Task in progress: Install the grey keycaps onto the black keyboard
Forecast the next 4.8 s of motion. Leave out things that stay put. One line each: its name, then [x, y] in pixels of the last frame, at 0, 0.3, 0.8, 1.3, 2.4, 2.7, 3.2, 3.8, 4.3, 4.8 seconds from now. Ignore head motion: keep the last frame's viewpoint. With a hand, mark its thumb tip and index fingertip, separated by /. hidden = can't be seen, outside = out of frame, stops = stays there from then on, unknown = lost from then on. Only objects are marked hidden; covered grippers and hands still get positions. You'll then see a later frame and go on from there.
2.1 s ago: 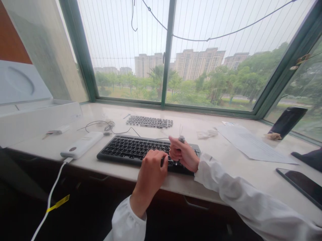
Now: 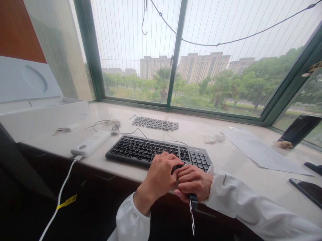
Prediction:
dark-handled wire keycap puller: [193, 199] [192, 199] [193, 200] [194, 199] [197, 155] [197, 161] [199, 163] [193, 152] [206, 152] [214, 135]
right hand: [176, 192]/[189, 198] [175, 193]/[188, 197] [175, 194]/[188, 199] [176, 195]/[189, 199] [183, 149]/[190, 166] [181, 157]/[190, 171] [183, 159]/[191, 174] [179, 150]/[189, 165] [193, 148]/[201, 163] [203, 132]/[210, 145]

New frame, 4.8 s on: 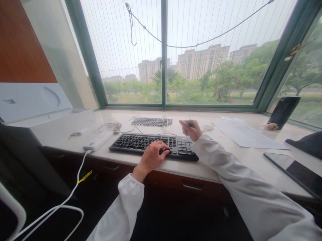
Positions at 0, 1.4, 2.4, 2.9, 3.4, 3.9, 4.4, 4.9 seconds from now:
dark-handled wire keycap puller: [191, 123] hidden [196, 135] stops
right hand: [179, 121]/[188, 131] [183, 132]/[184, 133] [171, 151]/[173, 151] stops

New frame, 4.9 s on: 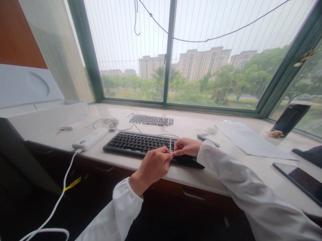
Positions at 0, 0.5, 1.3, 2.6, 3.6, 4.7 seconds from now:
left hand: [171, 156]/[175, 159] [171, 158]/[171, 162] [172, 159]/[178, 158] [174, 161]/[178, 158] [176, 162]/[180, 155] [173, 159]/[175, 159]
right hand: [173, 155]/[177, 154] [173, 156]/[176, 154] [179, 136]/[183, 137] stops

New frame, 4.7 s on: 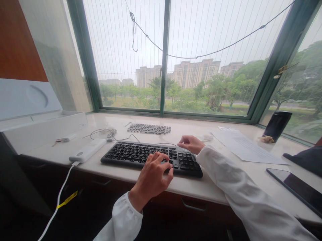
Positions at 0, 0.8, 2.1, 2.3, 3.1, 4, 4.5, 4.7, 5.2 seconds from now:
left hand: [171, 169]/[172, 168] [173, 170]/[176, 166] [169, 160]/[163, 164] [168, 132]/[157, 140] [160, 130]/[154, 134] [161, 132]/[156, 136] [167, 148]/[160, 150] stops
right hand: [177, 145]/[180, 146] [177, 145]/[181, 146] [181, 145]/[187, 146] [183, 143]/[188, 145] [174, 140]/[177, 141] [166, 136]/[168, 137] [166, 162]/[167, 163] [166, 166]/[168, 165] [168, 165]/[169, 166]

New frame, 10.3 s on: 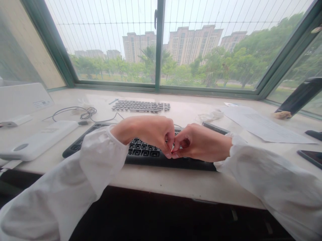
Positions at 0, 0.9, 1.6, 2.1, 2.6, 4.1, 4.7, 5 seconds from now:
left hand: [172, 158]/[171, 154] [159, 119]/[154, 119] [150, 113]/[147, 113] [151, 108]/[148, 108] [150, 107]/[148, 108] [180, 150]/[176, 146] [181, 145]/[176, 144] [180, 144]/[179, 142]
right hand: [175, 157]/[177, 157] [188, 120]/[190, 121] [173, 111]/[174, 111] [166, 109]/[168, 108] [165, 109]/[166, 107] [183, 147]/[181, 145] [183, 145]/[178, 144] [183, 144]/[181, 145]

